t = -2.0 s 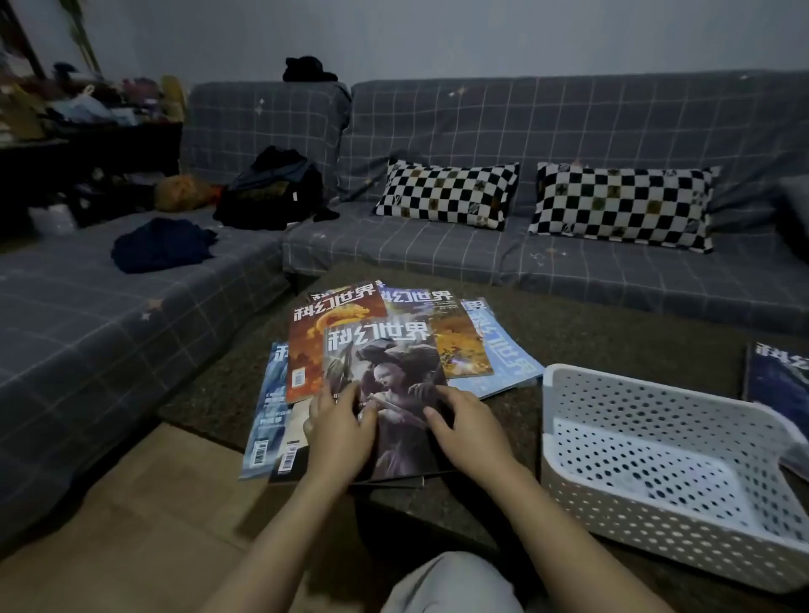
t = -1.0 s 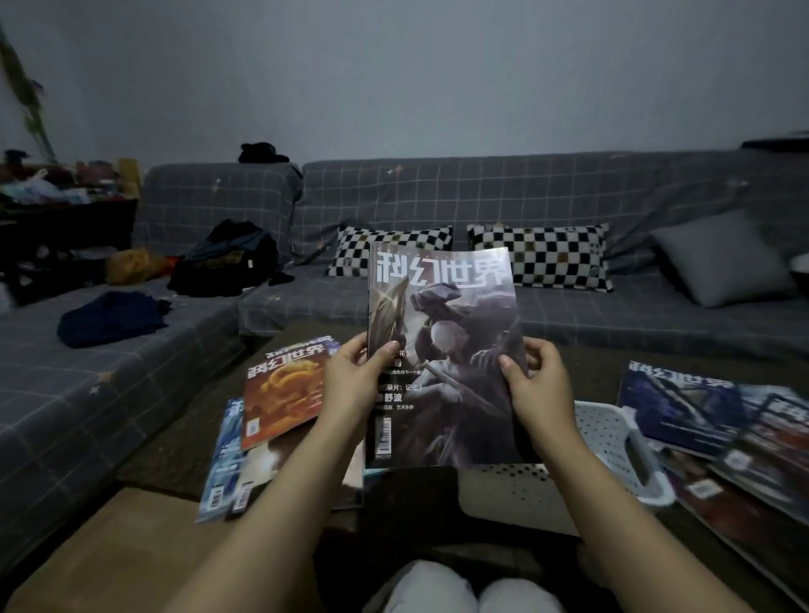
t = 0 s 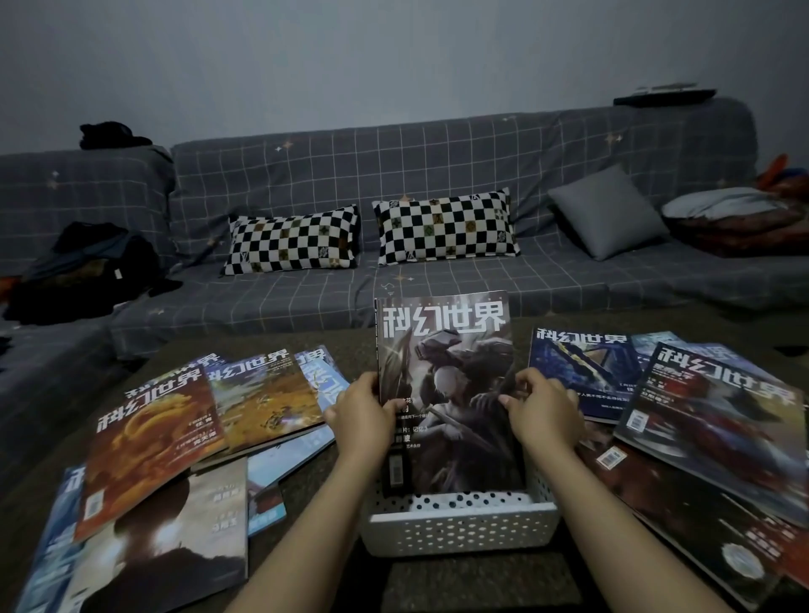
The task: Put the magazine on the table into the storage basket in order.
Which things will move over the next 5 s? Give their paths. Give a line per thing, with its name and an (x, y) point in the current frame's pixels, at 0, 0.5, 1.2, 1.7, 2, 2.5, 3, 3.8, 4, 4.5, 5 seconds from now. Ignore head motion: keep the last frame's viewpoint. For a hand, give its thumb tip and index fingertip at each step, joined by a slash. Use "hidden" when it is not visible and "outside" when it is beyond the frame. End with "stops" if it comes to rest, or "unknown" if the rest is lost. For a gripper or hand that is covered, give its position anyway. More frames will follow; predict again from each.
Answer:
gray-purple magazine with figure cover: (449, 392) (444, 411) (461, 411) (461, 411) (461, 411) (461, 411) (461, 411) hidden hidden hidden hidden
red magazine with golden dragon: (154, 440) (154, 440) (154, 440) (151, 437) (156, 439) (160, 443) (292, 350) (445, 407) (448, 408) (446, 414) (446, 421)
left hand: (399, 391)/(383, 381) (393, 410)/(372, 395) (251, 395)/(252, 384) (151, 453)/(145, 448) (142, 457)/(107, 470) (88, 486)/(91, 488) (201, 402)/(200, 389) (400, 421)/(387, 414) (399, 426)/(394, 423) (390, 420)/(382, 424) (400, 424)/(386, 413)
right hand: (505, 388)/(517, 378) (502, 392)/(514, 376) (294, 393)/(299, 375) (202, 423)/(217, 411) (196, 433)/(211, 433) (217, 432)/(224, 428) (349, 376)/(361, 360) (498, 425)/(501, 402) (498, 421)/(504, 400) (492, 425)/(503, 395) (483, 418)/(503, 394)

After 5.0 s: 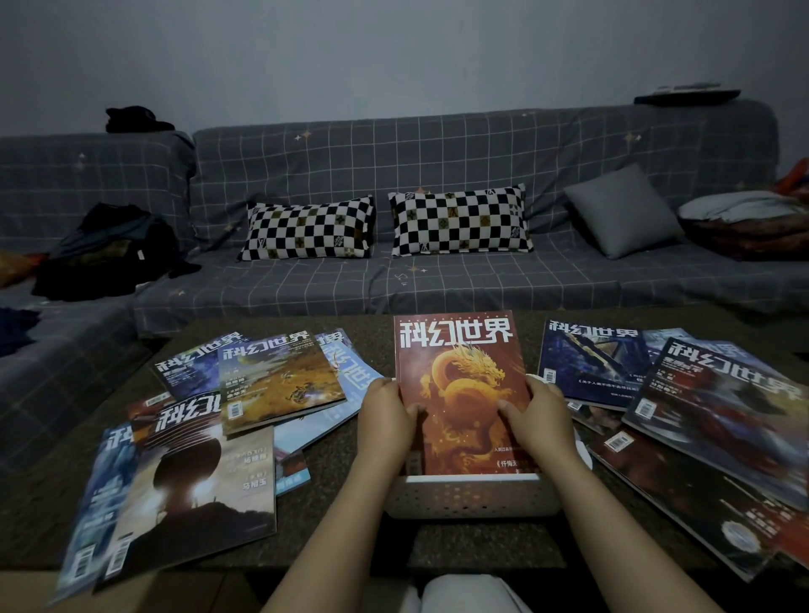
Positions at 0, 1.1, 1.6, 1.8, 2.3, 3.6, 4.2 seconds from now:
magazine with yellow desert cover: (277, 379) (277, 379) (268, 374) (270, 375) (234, 391) (471, 364) (463, 399)
left hand: (420, 399)/(406, 389) (240, 404)/(247, 394) (246, 400)/(230, 396) (240, 396)/(227, 405) (181, 427)/(169, 415) (427, 377)/(408, 375) (415, 400)/(398, 379)
right hand: (499, 397)/(519, 376) (291, 401)/(298, 382) (294, 394)/(319, 378) (302, 392)/(331, 376) (274, 421)/(302, 418) (521, 378)/(533, 353) (506, 407)/(525, 371)

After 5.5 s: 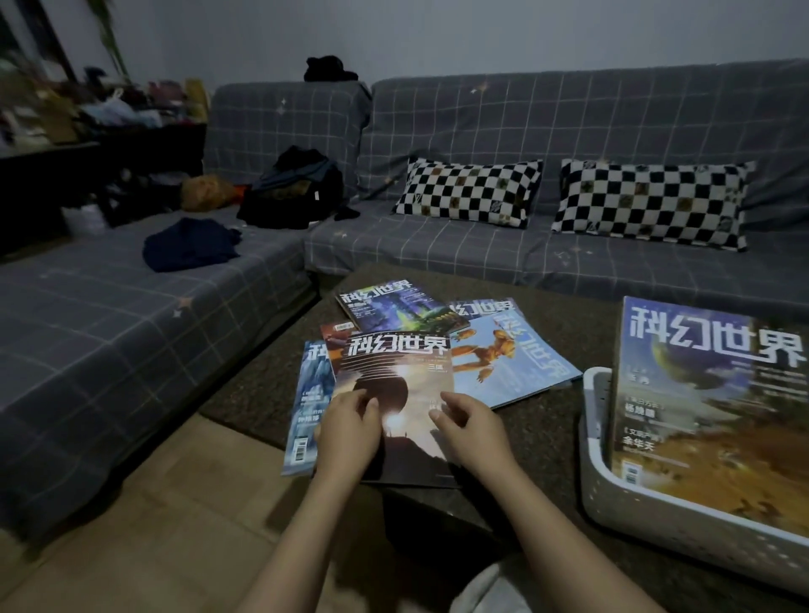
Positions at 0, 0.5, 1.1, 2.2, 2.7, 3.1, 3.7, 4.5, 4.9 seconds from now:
magazine with dark sphere silhouette cover: (397, 404) (402, 421) (496, 385) (698, 408) (690, 423) (686, 416) (729, 407) stops
light blue magazine with orange robot: (487, 356) (487, 356) (487, 356) (487, 356) (487, 356) (487, 356) (487, 356) (475, 364) (458, 382)
left hand: (373, 398)/(367, 391) (365, 401)/(353, 392) (429, 355)/(417, 326) (654, 373)/(639, 325) (646, 386)/(628, 353) (655, 379)/(627, 347) (487, 327)/(478, 320) (430, 364)/(405, 349) (404, 371)/(396, 373)
right hand: (431, 411)/(442, 391) (447, 406)/(457, 393) (571, 370)/(586, 322) outside (799, 422)/outside (785, 402)/outside (516, 328)/(522, 304) (481, 375)/(519, 360) (481, 382)/(510, 374)

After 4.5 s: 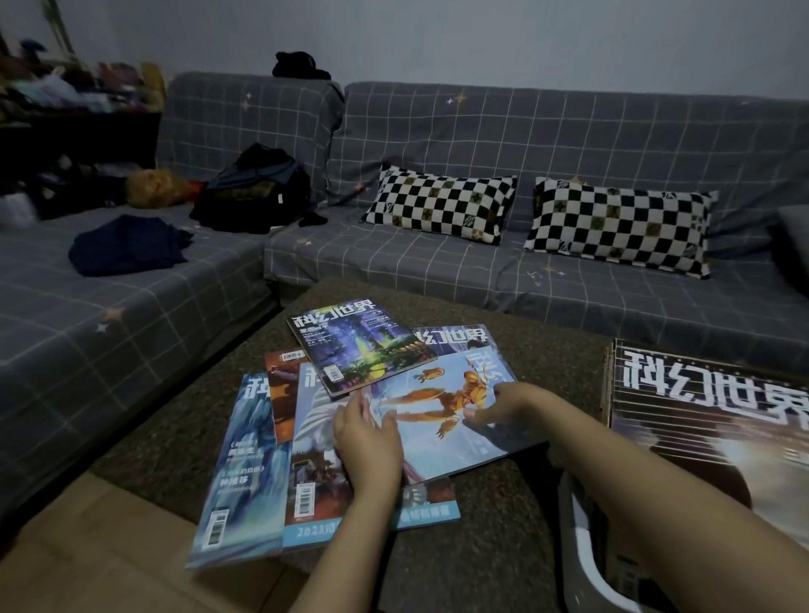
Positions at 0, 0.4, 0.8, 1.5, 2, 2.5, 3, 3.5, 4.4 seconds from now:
light blue magazine with orange robot: (442, 411) (421, 434) (374, 427) (609, 356) (724, 419) (668, 464) (648, 465) (682, 439) (682, 439)
left hand: (390, 410)/(361, 390) (356, 423)/(347, 425) (280, 450)/(272, 462) (491, 405)/(476, 362) (712, 443)/(686, 342) (690, 500)/(639, 404) (693, 501)/(627, 410) (593, 406)/(559, 359) (353, 356)/(329, 346)
right hand: (449, 424)/(492, 399) (449, 435)/(482, 421) (414, 448)/(451, 397) (786, 387)/outside outside outside (792, 500)/outside (658, 404)/(664, 345) (401, 355)/(420, 344)

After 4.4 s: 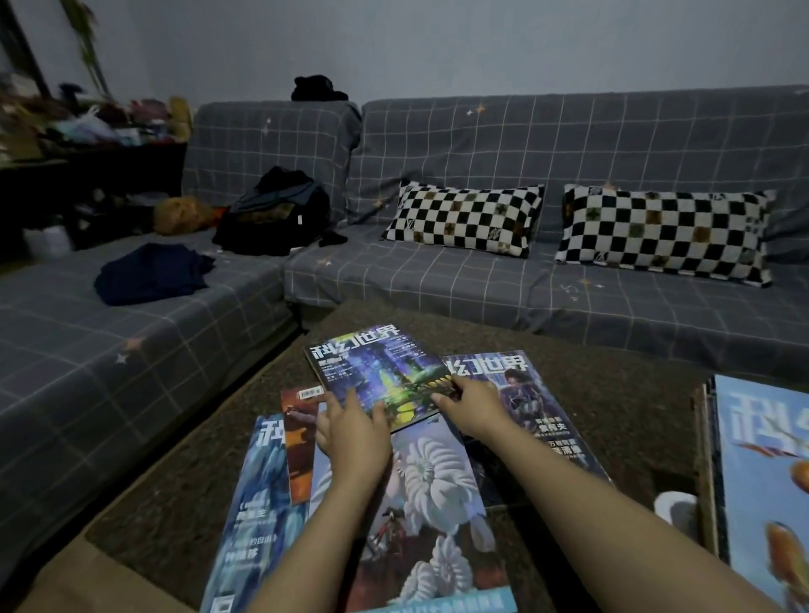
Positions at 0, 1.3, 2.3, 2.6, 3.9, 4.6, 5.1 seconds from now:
magazine with purple-green forest cover: (384, 375) (756, 448) outside outside outside stops
lavender magazine with white spirals: (411, 506) (411, 506) (411, 506) (411, 506) (411, 506) (398, 519) (438, 570)
left hand: (376, 395)/(349, 382) (616, 547)/(580, 477) outside/(709, 515) (776, 582)/(739, 554) (470, 513)/(457, 474) (346, 532)/(335, 524) (351, 561)/(333, 527)
right hand: (430, 391)/(452, 377) outside outside outside (536, 538)/(537, 479) (458, 541)/(469, 526) (520, 576)/(535, 560)

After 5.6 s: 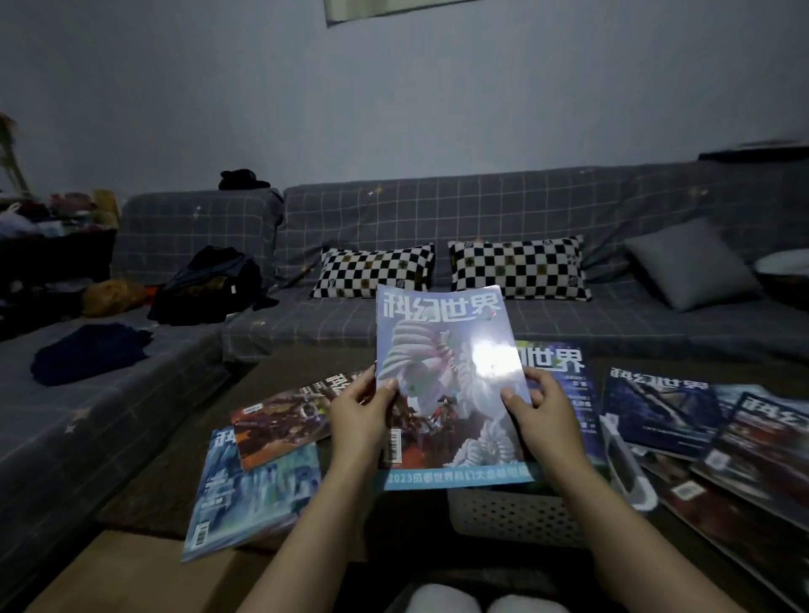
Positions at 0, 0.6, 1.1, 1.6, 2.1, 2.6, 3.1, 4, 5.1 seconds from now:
lavender magazine with white spirals: (450, 382) (530, 414) (527, 423) (532, 415) (525, 382) (523, 405) (529, 404) stops
left hand: (395, 383)/(384, 365) (485, 409)/(470, 392) (490, 386)/(479, 380) (480, 370)/(463, 349) (471, 352)/(453, 319) (480, 351)/(460, 335) (491, 350)/(467, 336) (439, 385)/(427, 370) (310, 416)/(306, 417)
right hand: (503, 385)/(514, 367) (583, 423)/(593, 410) (570, 403)/(576, 388) (574, 364)/(581, 345) (569, 342)/(601, 314) (563, 366)/(581, 363) (568, 365)/(585, 361) (481, 402)/(481, 387) (344, 428)/(349, 431)

